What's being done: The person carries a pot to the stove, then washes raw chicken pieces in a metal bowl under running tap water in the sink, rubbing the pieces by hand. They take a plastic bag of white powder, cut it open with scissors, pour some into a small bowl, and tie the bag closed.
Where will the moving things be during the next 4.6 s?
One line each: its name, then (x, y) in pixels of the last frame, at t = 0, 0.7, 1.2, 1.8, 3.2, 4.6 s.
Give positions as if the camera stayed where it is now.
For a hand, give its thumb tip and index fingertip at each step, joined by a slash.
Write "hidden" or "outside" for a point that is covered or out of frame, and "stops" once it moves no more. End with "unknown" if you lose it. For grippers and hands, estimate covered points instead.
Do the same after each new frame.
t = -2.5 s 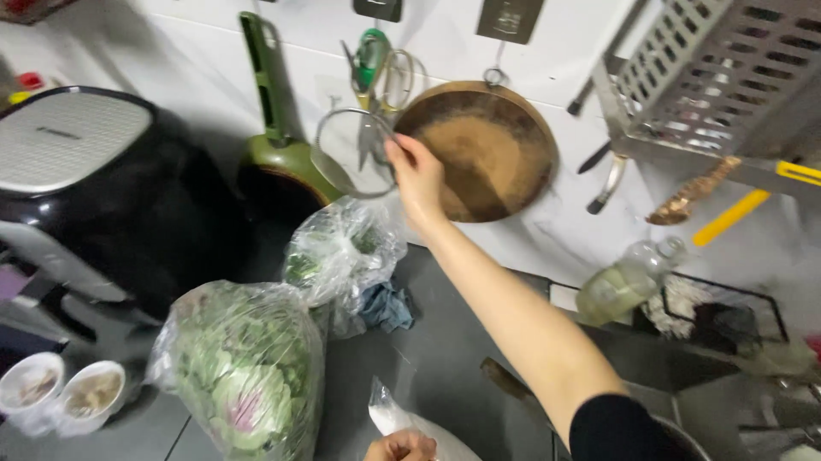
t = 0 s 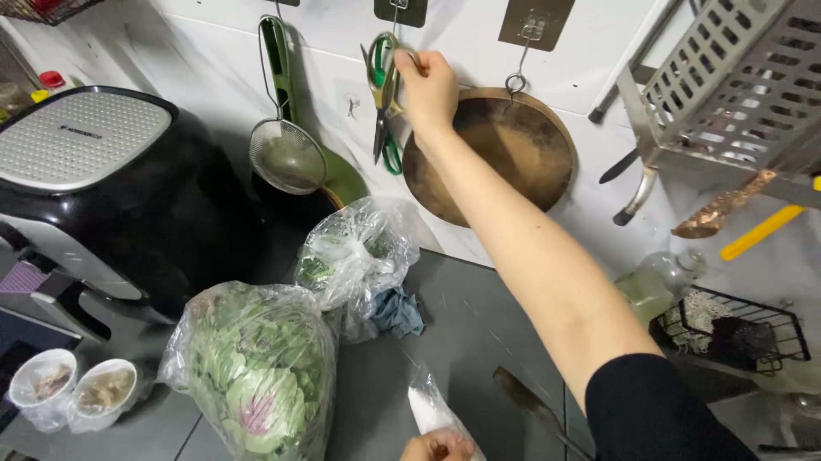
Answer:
gold-handled scissors: (385, 92) (469, 443) (504, 452) outside outside (532, 443)
plastic bag of white powder: (436, 416) (451, 422) (457, 421) (479, 426) (451, 432) (454, 405)
left hand: (465, 442)/(455, 456) (456, 444)/(466, 445) (486, 452)/(487, 451) (459, 420)/(454, 444) outside/(396, 418) (471, 428)/(447, 398)
right hand: (398, 54)/(407, 68) outside outside outside outside (560, 398)/outside

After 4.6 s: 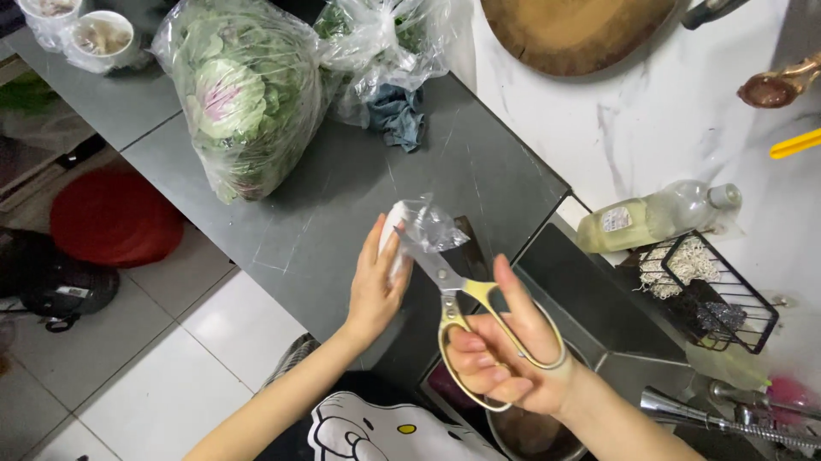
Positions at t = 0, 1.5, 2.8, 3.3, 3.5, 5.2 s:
gold-handled scissors: (455, 289) outside hidden hidden hidden hidden
plastic bag of white powder: (403, 236) (394, 292) (384, 260) (388, 260) (379, 269) hidden
small translucent plastic bowl: (755, 365) (755, 365) (755, 365) (755, 365) (755, 365) (770, 374)
small clear plastic scrap: hidden hidden (385, 270) (403, 280) hidden (448, 292)
left hand: (408, 263)/(399, 225) (393, 294)/(383, 270) (381, 280)/(386, 241) (375, 294)/(390, 247) (363, 287)/(379, 244) unknown
right hand: (505, 258)/(485, 344) outside (394, 285)/(409, 275) (407, 268)/(421, 287) (612, 221)/(602, 239) (747, 384)/(745, 392)

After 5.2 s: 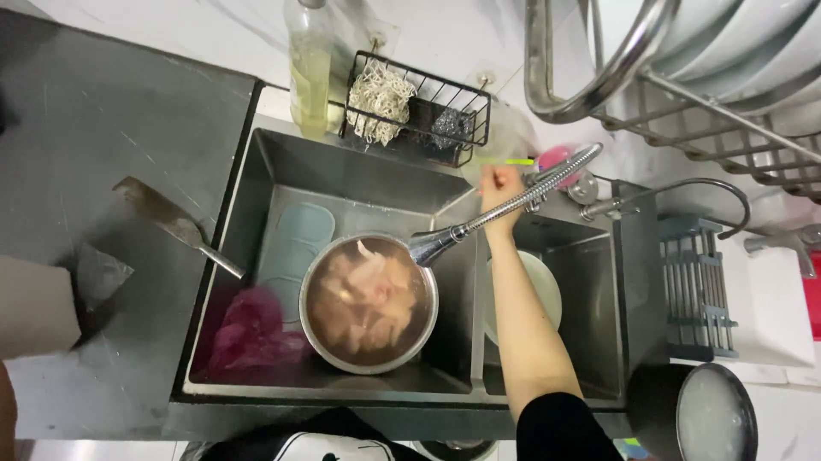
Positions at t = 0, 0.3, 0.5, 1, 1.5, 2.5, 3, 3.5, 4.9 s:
plastic bag of white powder: hidden hidden hidden (14, 301) (8, 283) outside outside (54, 311) (169, 253)
small translucent plastic bowl: (500, 151) (499, 157) (501, 160) (504, 174) (515, 179) (443, 313) (124, 280) hidden (112, 338)
lime green plastic spoon: (518, 161) (518, 161) (518, 161) (515, 169) (511, 177) (430, 300) (158, 267) hidden (153, 310)
right hand: (492, 169)/(495, 177) (470, 178)/(474, 182) (478, 192)/(492, 185) (488, 182)/(493, 181) (544, 187)/(528, 191) (449, 338)/(447, 325) (162, 315)/(168, 298) (236, 312)/(158, 282) (174, 288)/(166, 213)

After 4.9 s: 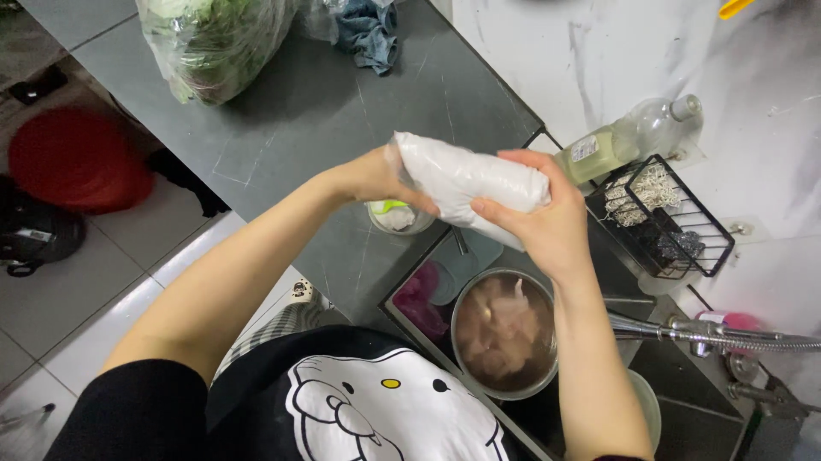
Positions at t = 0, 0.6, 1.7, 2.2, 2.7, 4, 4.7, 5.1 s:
plastic bag of white powder: (468, 186) (468, 175) (463, 171) stops
left hand: (428, 216)/(446, 160) (421, 204)/(432, 157) (419, 192)/(423, 171) (418, 192)/(425, 163) (428, 198)/(437, 143) (450, 213)/(451, 145) (447, 200)/(449, 161) (438, 212)/(453, 134)
right hand: (476, 205)/(503, 160) (475, 191)/(500, 144) (476, 188)/(491, 133) (473, 182)/(488, 129) (471, 175)/(480, 133) (471, 165)/(475, 135) (473, 158)/(482, 128) (473, 156)/(484, 131)

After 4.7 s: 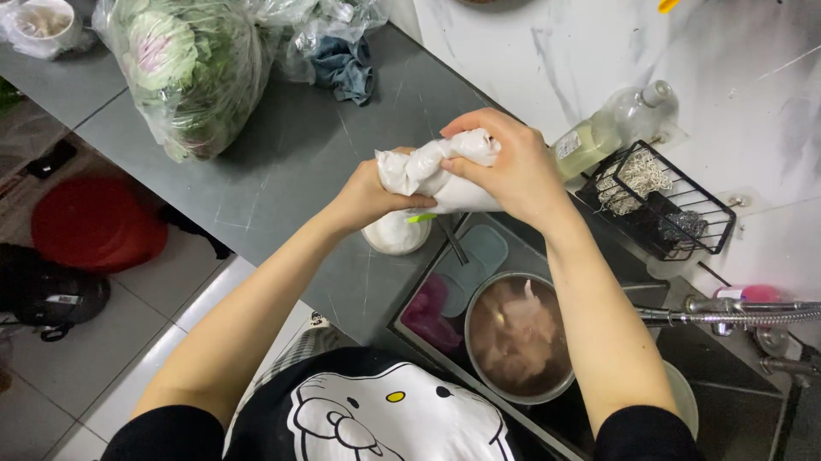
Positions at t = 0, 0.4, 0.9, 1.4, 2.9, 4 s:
plastic bag of white powder: (443, 174) (439, 176) (458, 179) (461, 229) (273, 202) (288, 216)
pink plastic bag: (430, 311) (430, 311) (430, 311) (430, 311) (420, 304) (502, 242)
left hand: (432, 206)/(429, 168) (422, 220)/(427, 142) (434, 204)/(434, 166) (467, 176)/(453, 181) (223, 169)/(235, 192) (246, 183)/(264, 205)
right hand: (445, 164)/(450, 134) (445, 162)/(452, 137) (469, 166)/(476, 143) (495, 227)/(487, 219) (428, 334)/(432, 315) (539, 238)/(553, 224)

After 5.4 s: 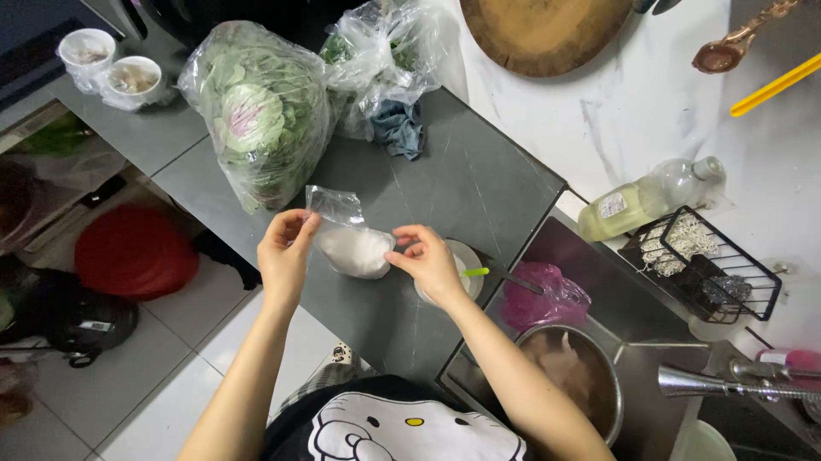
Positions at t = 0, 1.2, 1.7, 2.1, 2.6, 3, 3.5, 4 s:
plastic bag of white powder: (351, 243) (353, 250) (355, 256) (350, 254) (359, 255) (360, 253) (362, 254) (372, 260)
left hand: (316, 220)/(313, 219) (354, 252)/(350, 244) (349, 254)/(342, 234) (340, 243)/(339, 236) (352, 262)/(339, 237) (375, 261)/(361, 244) (366, 250)/(358, 242) (374, 252)/(362, 246)
right hand: (388, 256)/(396, 234) (364, 247)/(328, 229) (352, 235)/(353, 229) (366, 248)/(347, 215) (359, 230)/(365, 235) (370, 234)/(368, 236) (377, 259)/(356, 252) (387, 245)/(381, 241)

